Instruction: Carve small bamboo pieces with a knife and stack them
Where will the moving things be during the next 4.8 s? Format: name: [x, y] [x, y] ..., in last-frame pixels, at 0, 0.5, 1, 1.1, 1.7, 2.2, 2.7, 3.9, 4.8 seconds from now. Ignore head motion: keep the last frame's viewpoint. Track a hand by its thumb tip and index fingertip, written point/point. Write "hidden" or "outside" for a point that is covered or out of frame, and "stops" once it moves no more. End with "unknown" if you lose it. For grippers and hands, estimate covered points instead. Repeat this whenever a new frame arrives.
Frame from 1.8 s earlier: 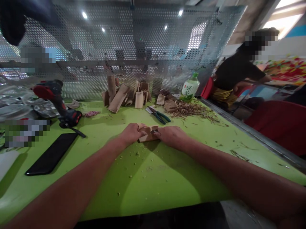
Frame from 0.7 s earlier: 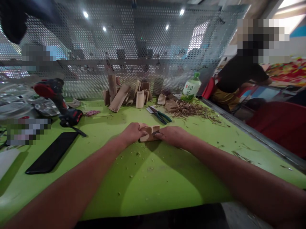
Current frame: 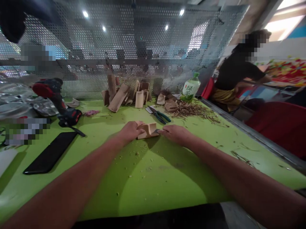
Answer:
carving knife: [159, 131] [157, 130] [159, 128] [159, 128] [160, 128] [160, 129] [159, 125] [158, 124] [162, 125]
left hand: [143, 131]/[144, 126] [145, 131]/[146, 127] [144, 131]/[147, 126] [145, 131]/[146, 126] [150, 136]/[144, 118] [149, 140]/[147, 130] [150, 141]/[146, 130] [149, 141]/[147, 134] [146, 138]/[150, 124]
right hand: [159, 131]/[164, 136] [157, 130]/[156, 130] [159, 130]/[162, 133] [159, 129]/[161, 132] [160, 128]/[163, 133] [160, 129]/[164, 133] [160, 125]/[163, 128] stops

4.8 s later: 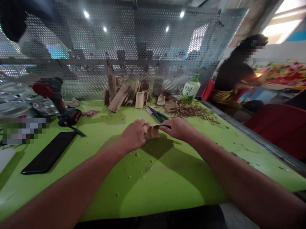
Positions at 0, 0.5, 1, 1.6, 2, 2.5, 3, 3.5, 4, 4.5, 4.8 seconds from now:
carving knife: [162, 126] [169, 120] [160, 128] [156, 127] [155, 128] [156, 132] [155, 129] [154, 131] [157, 134] [157, 127] [157, 126]
left hand: [146, 139]/[150, 125] [147, 139]/[149, 125] [149, 139]/[147, 130] [144, 141]/[150, 129] [148, 140]/[151, 133] [155, 139]/[150, 135] [147, 140]/[150, 131] [150, 139]/[149, 133] [152, 139]/[150, 130] [148, 139]/[148, 127] [149, 137]/[148, 127]
right hand: [160, 127]/[163, 130] [166, 121]/[169, 126] [158, 129]/[160, 131] [157, 128]/[160, 132] [156, 130]/[159, 133] [156, 131]/[158, 135] [156, 130]/[159, 133] [157, 131]/[159, 136] [157, 133]/[158, 138] [156, 128]/[160, 131] [156, 127]/[160, 131]

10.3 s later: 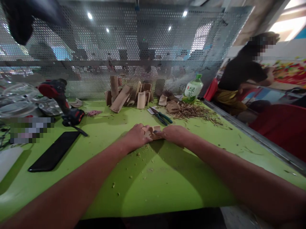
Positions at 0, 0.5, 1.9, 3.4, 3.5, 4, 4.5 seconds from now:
small curved bamboo piece: [153, 134] [153, 134] [149, 132] [147, 129] stops
carving knife: [160, 132] hidden [160, 130] [156, 128] [156, 128] [156, 133] [156, 127]
left hand: [152, 139]/[150, 128] [152, 139]/[150, 127] [147, 125]/[149, 116] [141, 126]/[142, 128] [141, 126]/[141, 128] [142, 125]/[141, 128] [143, 125]/[141, 133]

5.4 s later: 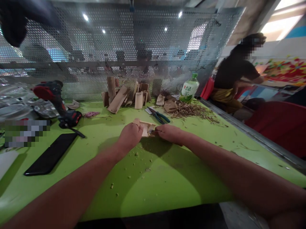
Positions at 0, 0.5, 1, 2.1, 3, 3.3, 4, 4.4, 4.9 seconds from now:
right hand: [155, 133]/[157, 137] [155, 130]/[158, 134] [155, 127]/[157, 130] [155, 130]/[157, 132] [155, 132]/[158, 135] [155, 133]/[157, 135] stops

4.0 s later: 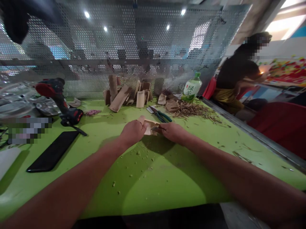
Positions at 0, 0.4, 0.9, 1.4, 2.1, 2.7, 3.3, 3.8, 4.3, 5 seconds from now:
carving knife: [159, 128] [155, 129] [157, 129] [157, 131] [157, 123] [154, 125] [155, 131] [154, 131] [155, 126] [155, 127]
left hand: [146, 124]/[142, 122] [143, 124]/[139, 130] [144, 124]/[140, 130] [144, 124]/[140, 127] [143, 124]/[140, 129] [142, 124]/[139, 128] [143, 125]/[139, 131] [147, 126]/[142, 128] stops
right hand: [156, 130]/[159, 132] [155, 129]/[157, 132] [156, 129]/[157, 132] [154, 133]/[159, 137] [156, 123]/[160, 126] [154, 126]/[157, 129] [154, 131]/[155, 136] [154, 133]/[157, 136] [154, 128]/[159, 130] [152, 128]/[157, 133]

